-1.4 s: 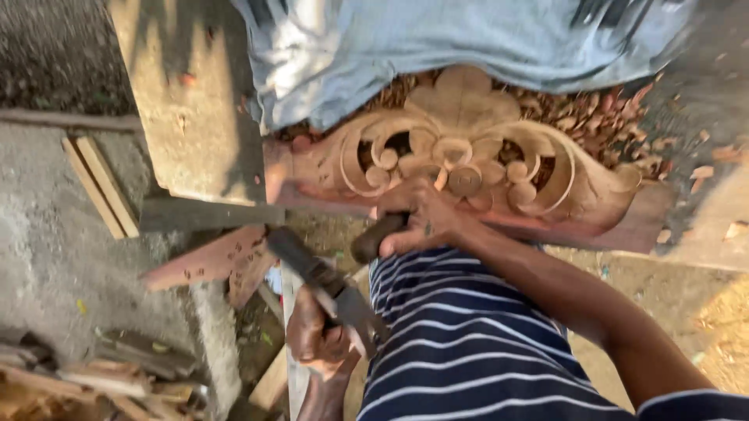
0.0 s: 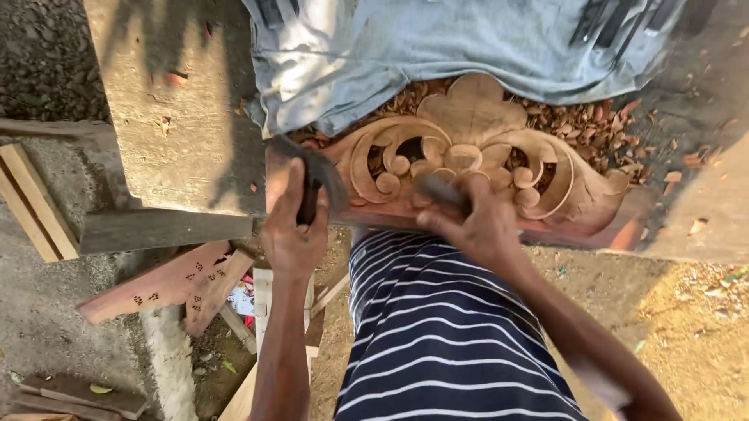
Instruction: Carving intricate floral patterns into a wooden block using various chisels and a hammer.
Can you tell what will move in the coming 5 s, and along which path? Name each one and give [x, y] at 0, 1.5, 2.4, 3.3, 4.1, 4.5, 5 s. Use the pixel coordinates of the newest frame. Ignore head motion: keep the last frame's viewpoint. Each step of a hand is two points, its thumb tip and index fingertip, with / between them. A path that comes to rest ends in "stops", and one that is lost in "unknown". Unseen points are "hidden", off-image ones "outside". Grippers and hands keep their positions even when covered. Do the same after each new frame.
claw hammer with dark handle: [311, 185] [366, 207] [608, 102] [599, 150] [558, 185] [369, 291] [356, 337]
dark-handled carving chisel: [447, 195] [529, 122] hidden hidden hidden [537, 201] [456, 284]
left hand: [316, 198]/[288, 157] [367, 233]/[343, 182] [551, 137]/[641, 31] [542, 162]/[647, 99] [511, 201]/[579, 149] [394, 307]/[346, 251] [392, 332]/[374, 321]
right hand: [418, 230]/[448, 195] [494, 176]/[490, 169] [500, 184]/[495, 178] [498, 188]/[498, 174] [501, 184]/[490, 181] [545, 220]/[533, 196] [464, 331]/[464, 276]

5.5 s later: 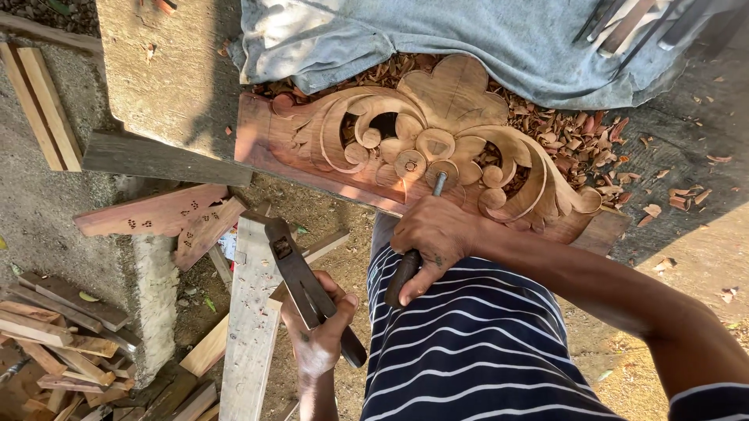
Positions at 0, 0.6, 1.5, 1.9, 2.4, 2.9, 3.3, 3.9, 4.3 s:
claw hammer with dark handle: [310, 295] [315, 305] [318, 309] [320, 387] [369, 394] [363, 377] [399, 290] [289, 247] [208, 219]
dark-handled carving chisel: [412, 260] [410, 253] [406, 252] [409, 242] [410, 241] [409, 254] [417, 252] [414, 305] [360, 178]
left hand: [352, 298]/[338, 290] [361, 311]/[345, 303] [366, 318]/[351, 314] [382, 337]/[356, 334] [403, 332]/[385, 346] [405, 344]/[376, 332] [394, 322]/[381, 320] [316, 263]/[309, 258] [272, 227]/[250, 219]
right hand: [407, 304]/[426, 254] [406, 299]/[427, 252] [405, 299]/[420, 252] [407, 278]/[423, 240] [410, 270]/[424, 242] [399, 244]/[428, 237] [405, 231]/[436, 238] [418, 317]/[425, 293] [340, 199]/[359, 181]

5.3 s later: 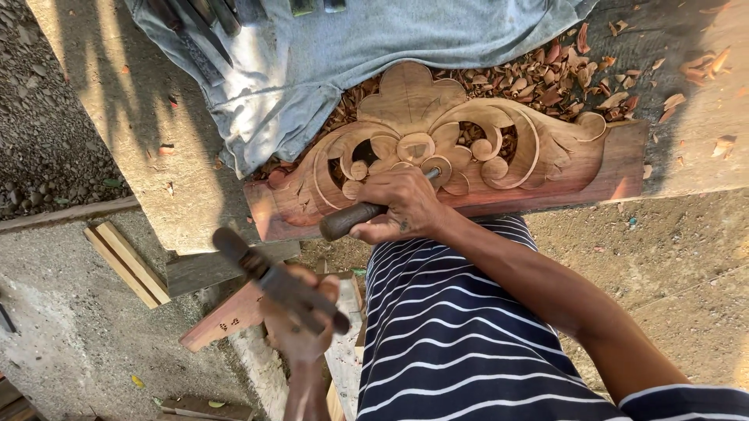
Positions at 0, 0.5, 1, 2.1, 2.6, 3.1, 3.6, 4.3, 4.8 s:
claw hammer with dark handle: [287, 290] [341, 259] [294, 316] [333, 288] [270, 239] [258, 183] [296, 184] [434, 214] [508, 276]
dark-handled carving chisel: [366, 210] [372, 210] [378, 215] [396, 250] [487, 138] [513, 187] [504, 189] [554, 194] hidden
left hand: [333, 279]/[318, 278] [356, 281]/[342, 285] [360, 275]/[347, 276] [364, 299]/[357, 306] [298, 256]/[288, 256] [284, 218]/[271, 215] [319, 229]/[308, 217] [385, 233]/[403, 199] [424, 263]/[489, 231]
right hand: [354, 230]/[368, 209] [367, 229]/[368, 207] [373, 232]/[374, 211] [405, 291]/[400, 263] [447, 153]/[462, 129] [441, 191]/[448, 182] [438, 182]/[445, 175] [455, 185]/[466, 168] [435, 193]/[446, 174]

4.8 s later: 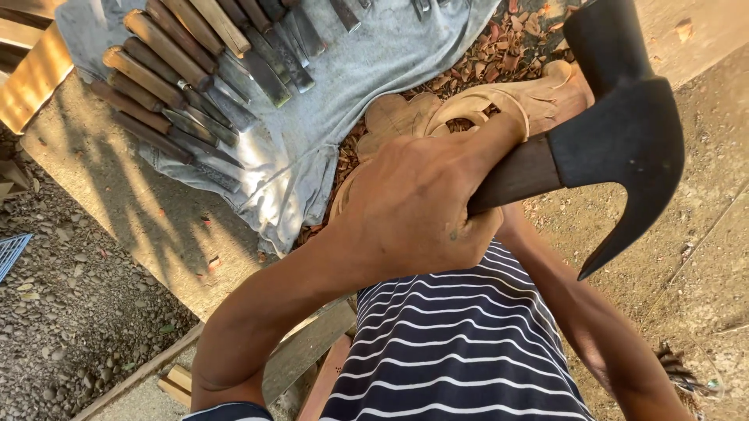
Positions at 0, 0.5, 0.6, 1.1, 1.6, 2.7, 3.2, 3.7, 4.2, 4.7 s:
claw hammer with dark handle: [556, 161] [499, 170] [598, 162] [509, 159] [592, 131] [721, 274] [556, 206] [552, 151] [535, 169] [335, 215]
left hand: [486, 200]/[518, 137] [465, 184]/[483, 164] [496, 193]/[524, 160] [467, 183]/[480, 156] [510, 165]/[532, 121] [624, 247]/[729, 210] [523, 198]/[527, 189] [487, 182]/[508, 143] [485, 196]/[501, 160] [358, 238]/[340, 227]
right hand: [465, 194]/[464, 175] [435, 199]/[438, 180] [430, 197]/[434, 180] [472, 185]/[468, 160] [472, 179]/[482, 167] [471, 195]/[476, 182] [475, 175]/[487, 168] [471, 172]/[481, 149] [467, 189]/[471, 160] [509, 207]/[514, 202]

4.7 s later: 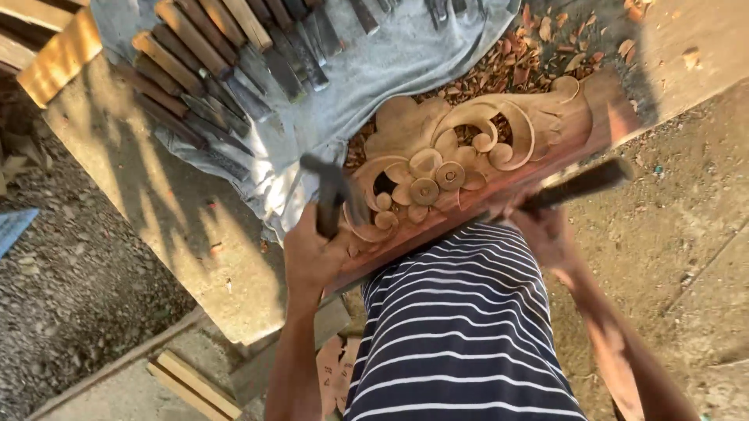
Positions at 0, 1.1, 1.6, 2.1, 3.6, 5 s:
claw hammer with dark handle: [331, 201] [329, 305] [338, 303] [366, 324] [316, 268] [295, 266]
dark-handled carving chisel: [556, 194] [397, 258] [411, 231] [416, 221] [460, 249] [462, 194]
left hand: [352, 226]/[335, 214] [356, 289]/[347, 295] [372, 292]/[353, 295] [395, 287]/[372, 288] [333, 274]/[319, 280] [313, 277]/[300, 265]
right hand: [504, 214]/[509, 210] [432, 245]/[403, 238] [411, 256]/[419, 227] [418, 244]/[415, 224] [445, 274]/[412, 231] [427, 210]/[427, 200]

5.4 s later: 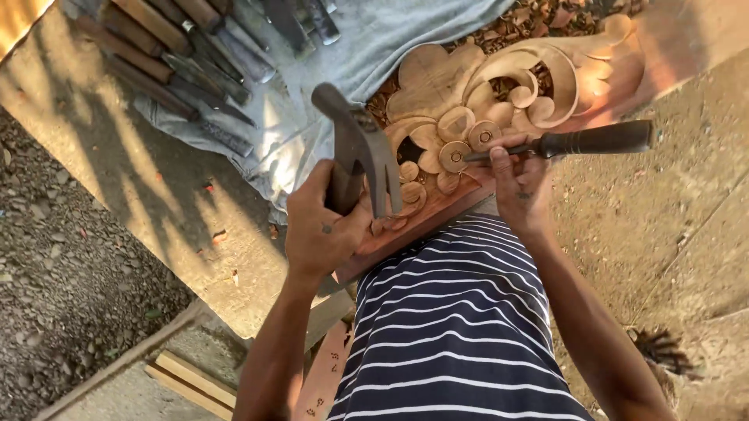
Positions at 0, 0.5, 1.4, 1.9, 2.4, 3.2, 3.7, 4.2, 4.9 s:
claw hammer with dark handle: [356, 158] [460, 126] [622, 168] [549, 163] [608, 136] [541, 147] [442, 138] [486, 150] [490, 133]
dark-handled carving chisel: [556, 144] [548, 150] hidden hidden hidden hidden [538, 102] hidden hidden
left hand: [374, 193]/[352, 191] [470, 169]/[442, 154] [578, 199]/[594, 138] [530, 173]/[542, 149] [526, 176]/[555, 128] [506, 172]/[506, 141] [416, 192]/[411, 158] [466, 199]/[455, 159] [461, 166]/[463, 121]
right hand: [492, 149]/[494, 146] [484, 158]/[490, 147] [475, 174]/[484, 154] [475, 169]/[485, 139] [476, 166]/[486, 127] [476, 191]/[480, 152] [486, 154]/[486, 152] [465, 166]/[460, 138] [467, 173]/[460, 156]

